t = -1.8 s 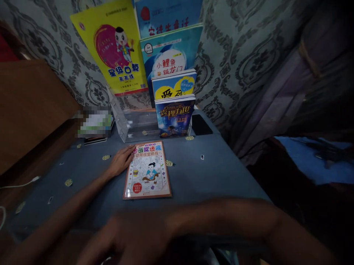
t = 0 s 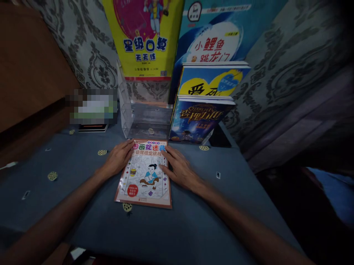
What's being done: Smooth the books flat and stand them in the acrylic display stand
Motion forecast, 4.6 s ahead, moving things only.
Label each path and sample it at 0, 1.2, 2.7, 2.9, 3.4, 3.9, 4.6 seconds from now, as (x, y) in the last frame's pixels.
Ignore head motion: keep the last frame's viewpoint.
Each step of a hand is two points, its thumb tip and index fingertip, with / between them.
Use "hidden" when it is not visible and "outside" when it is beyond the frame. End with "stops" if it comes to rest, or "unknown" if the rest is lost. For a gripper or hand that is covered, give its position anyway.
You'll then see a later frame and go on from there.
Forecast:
left hand: (133, 150)/(136, 143) (134, 150)/(138, 143) (162, 213)/(167, 211) (151, 205)/(158, 198) (135, 186)/(138, 165) (136, 185)/(138, 164) (125, 148)/(119, 133)
right hand: (160, 165)/(158, 151) (160, 167)/(158, 153) (167, 191)/(160, 171) (165, 198)/(160, 174) (161, 202)/(157, 174) (136, 163)/(133, 152) (201, 145)/(201, 143)

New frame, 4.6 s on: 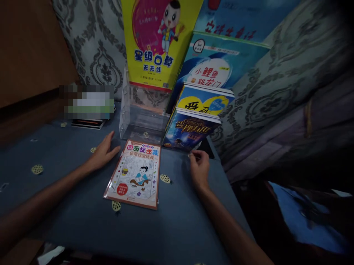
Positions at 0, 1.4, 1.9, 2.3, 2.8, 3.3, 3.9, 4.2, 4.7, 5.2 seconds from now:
orange-bordered picture puzzle book: (136, 172) (136, 172) (136, 172) (136, 172) (136, 172) (137, 171) (126, 175) stops
left hand: (121, 148)/(116, 132) (129, 157)/(131, 149) (129, 157)/(132, 148) (130, 157)/(132, 146) (135, 171)/(143, 162) (144, 211)/(156, 205) (126, 196)/(122, 194) (142, 195)/(145, 179) (143, 192)/(146, 179) (142, 191)/(145, 179)
right hand: (190, 153)/(190, 152) (159, 161)/(154, 157) (146, 161)/(150, 148) (151, 162)/(154, 149) (151, 162)/(154, 149) (151, 162)/(154, 150) (146, 192)/(147, 188) (152, 181)/(144, 174) (149, 154)/(142, 151) (170, 183)/(157, 180)

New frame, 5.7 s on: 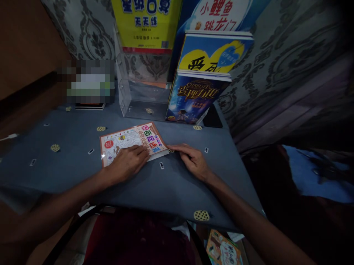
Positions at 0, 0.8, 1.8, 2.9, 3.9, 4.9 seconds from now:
orange-bordered picture puzzle book: (133, 147) (131, 149) (128, 146) (129, 145) (131, 130) (127, 128)
left hand: (149, 157)/(149, 155) (124, 145)/(123, 138) (119, 139)/(114, 143) (116, 139)/(117, 135) (105, 118)/(108, 114) (101, 123)/(108, 117)
right hand: (180, 153)/(166, 149) (170, 157)/(157, 151) (144, 136)/(143, 128) (138, 163)/(134, 158) (149, 129)/(152, 118) (144, 128)/(140, 119)

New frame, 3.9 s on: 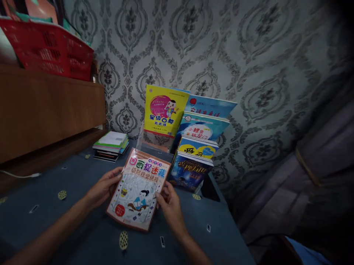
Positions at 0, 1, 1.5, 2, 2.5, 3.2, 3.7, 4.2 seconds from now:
orange-bordered picture puzzle book: (139, 189) (138, 187) (150, 146) (159, 125) (158, 127) (160, 127) stops
left hand: (126, 177)/(126, 172) (121, 180)/(126, 175) (131, 143)/(137, 140) (142, 119)/(149, 115) (146, 123)/(148, 121) stops
right hand: (155, 192)/(158, 181) (153, 192)/(150, 182) (166, 156)/(165, 150) (174, 129)/(171, 125) (173, 131)/(174, 115) (164, 146)/(164, 131) stops

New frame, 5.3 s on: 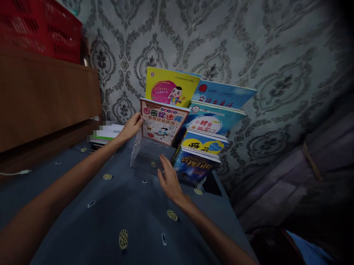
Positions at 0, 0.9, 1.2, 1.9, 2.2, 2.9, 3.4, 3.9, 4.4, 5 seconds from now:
thin white booklet with grey patch: (110, 130) (109, 130) (108, 135) (116, 190) (123, 198) (147, 215) stops
left hand: (142, 119)/(143, 120) (120, 146)/(115, 135) (113, 147)/(113, 142) (129, 175)/(120, 182) (111, 179)/(112, 170) (133, 197)/(139, 189) (151, 212)/(156, 201) (128, 198)/(135, 190) (126, 204)/(136, 191) (126, 205)/(135, 191)
right hand: (159, 169)/(157, 155) (151, 193)/(148, 183) (150, 193)/(147, 184) (150, 193)/(146, 184) (151, 194)/(145, 184) (150, 216)/(153, 197) (160, 219)/(160, 199) (159, 221)/(161, 198) (136, 226)/(131, 214) (127, 241)/(119, 231)

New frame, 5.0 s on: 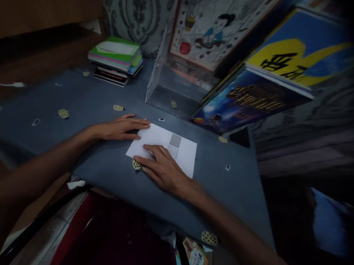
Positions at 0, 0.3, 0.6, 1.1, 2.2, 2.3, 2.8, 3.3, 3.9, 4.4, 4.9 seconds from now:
thin white booklet with grey patch: (163, 150) (163, 150) (163, 150) (162, 142) (160, 141) (160, 141) (162, 146) (157, 145) (179, 125) (160, 142) (159, 142)
left hand: (141, 137)/(152, 128) (143, 137)/(152, 127) (146, 140)/(152, 124) (152, 131)/(159, 126) (173, 177)/(186, 168) (173, 170)/(184, 156) (157, 135)/(159, 121) (153, 135)/(154, 125) (158, 126)/(167, 129) (156, 145)/(159, 139) (149, 127)/(152, 123)
right hand: (143, 166)/(135, 157) (180, 156)/(173, 145) (188, 150)/(184, 139) (194, 146)/(188, 131) (187, 149)/(185, 134) (187, 150)/(185, 134) (181, 154)/(185, 134) (180, 154)/(192, 130) (209, 149)/(197, 145) (184, 158)/(177, 150) (150, 144)/(150, 130)

